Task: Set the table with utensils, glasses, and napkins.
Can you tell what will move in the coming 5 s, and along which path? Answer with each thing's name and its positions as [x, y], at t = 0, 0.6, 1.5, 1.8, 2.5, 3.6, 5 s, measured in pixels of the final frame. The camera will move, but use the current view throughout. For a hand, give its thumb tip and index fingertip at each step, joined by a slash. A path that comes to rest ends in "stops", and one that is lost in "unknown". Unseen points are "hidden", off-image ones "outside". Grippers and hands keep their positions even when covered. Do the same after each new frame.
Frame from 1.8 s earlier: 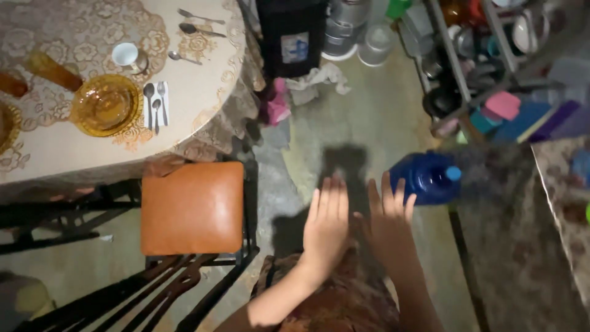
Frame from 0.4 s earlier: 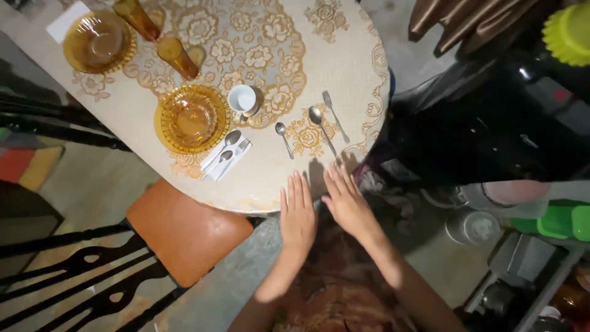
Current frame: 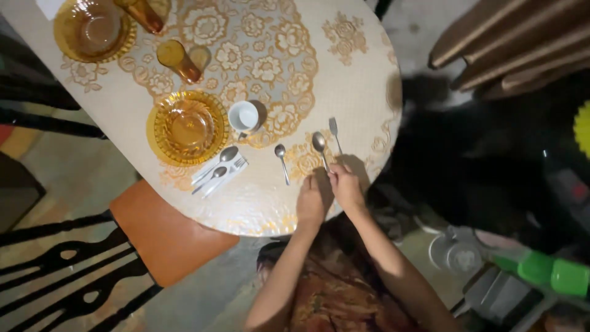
large metal spoon: [323, 155] [322, 154] [306, 173] [268, 209] outside outside outside
left hand: [325, 191]/[313, 173] [321, 162]/[325, 161] [308, 183]/[308, 178] [274, 221]/[275, 215] outside outside outside
right hand: [330, 172]/[330, 163] [327, 166]/[328, 162] [311, 177]/[308, 175] [278, 214]/[276, 211] outside outside outside

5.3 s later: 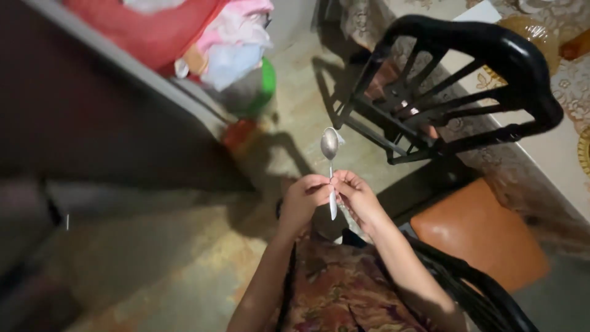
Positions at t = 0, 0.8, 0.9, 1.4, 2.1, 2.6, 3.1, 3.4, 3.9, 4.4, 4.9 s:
large metal spoon: [331, 172] [345, 34] [352, 20] outside [453, 6] [465, 11] [462, 27] [464, 29] [456, 24] [456, 23] [464, 15]
left hand: [329, 188]/[332, 183] [340, 13]/[343, 17] outside/[351, 2] outside outside [465, 2]/[461, 9] [460, 24]/[457, 28] [461, 27]/[457, 32] [457, 20]/[454, 23] [460, 18]/[457, 18] outside/[471, 3]
right hand: [335, 178]/[333, 178] [347, 22]/[345, 22] [355, 6]/[354, 6] outside outside outside outside/[484, 2] [478, 2]/[483, 7] [469, 3]/[474, 7] [468, 6]/[473, 11] [474, 0]/[475, 7]

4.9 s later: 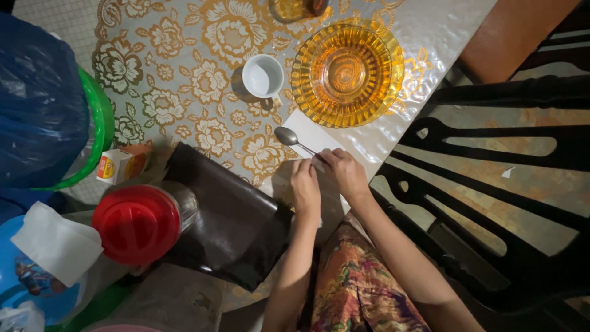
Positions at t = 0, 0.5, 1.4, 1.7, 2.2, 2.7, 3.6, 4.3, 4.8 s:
left hand: [312, 167]/[310, 158] [315, 163]/[312, 159] [317, 160]/[312, 158] [319, 165]/[313, 160] [436, 220]/[445, 186] outside outside outside outside
right hand: [319, 162]/[323, 155] [321, 163]/[323, 154] [324, 166]/[326, 156] [329, 169]/[332, 156] [445, 228]/[464, 194] outside outside outside outside

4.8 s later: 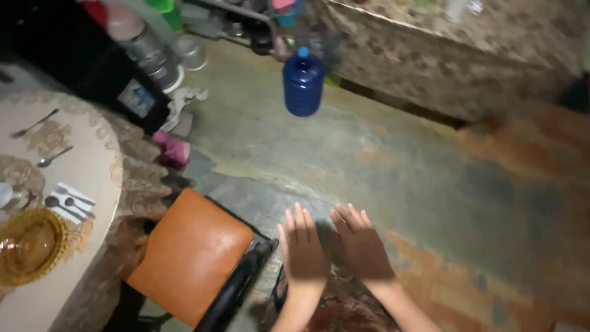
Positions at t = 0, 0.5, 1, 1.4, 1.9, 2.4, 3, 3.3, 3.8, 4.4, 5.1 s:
metal fork: [34, 124] [34, 124] [34, 124] [34, 124] [34, 124] [34, 124] [31, 123] [34, 125] [47, 129] [53, 131] [45, 131]
left hand: [325, 239]/[303, 211] [260, 128]/[220, 116] [198, 79]/[157, 81] [155, 56]/[121, 66] [92, 69]/[65, 78] [54, 96]/[26, 102] [32, 109]/[31, 118] [33, 118]/[36, 119] [41, 122]/[43, 125] [49, 128]/[51, 131] [40, 128]/[46, 132]
right hand: [337, 235]/[334, 213] [266, 121]/[260, 104] [196, 67]/[183, 57] [153, 47]/[138, 42] [89, 66]/[74, 64] [37, 86]/[21, 84] [41, 115]/[35, 117] [47, 118]/[46, 120] [59, 125]/[59, 124] [61, 126]/[60, 127] [49, 127]/[45, 126]

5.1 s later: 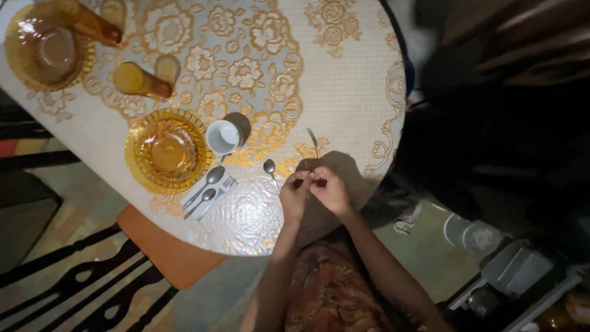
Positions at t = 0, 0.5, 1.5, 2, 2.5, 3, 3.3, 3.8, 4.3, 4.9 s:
metal fork: [309, 172] [279, 200] outside outside outside outside outside outside outside outside
left hand: [309, 175]/[307, 173] [279, 205]/[280, 202] outside outside outside outside outside outside outside outside
right hand: [311, 182]/[315, 175] [286, 208]/[288, 201] outside outside outside outside outside outside outside outside

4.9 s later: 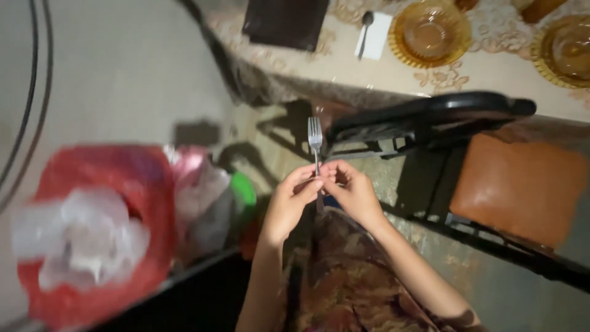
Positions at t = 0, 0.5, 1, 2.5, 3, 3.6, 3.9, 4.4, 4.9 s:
metal fork: [317, 163] [311, 76] [344, 34] [374, 38] stops
left hand: [317, 182]/[320, 167] [306, 75]/[309, 67] [338, 27]/[342, 25] [368, 29]/[374, 25] [358, 38]/[366, 33] [366, 26]/[379, 13] outside [400, 92]/[439, 73] [427, 268]/[481, 263]
right hand: [324, 180]/[322, 171] [310, 84]/[311, 78] [342, 20]/[348, 19] [376, 23]/[381, 26] [375, 21]/[383, 22] [379, 15]/[395, 8] [383, 8]/outside [403, 91]/[459, 72] [417, 269]/[473, 289]

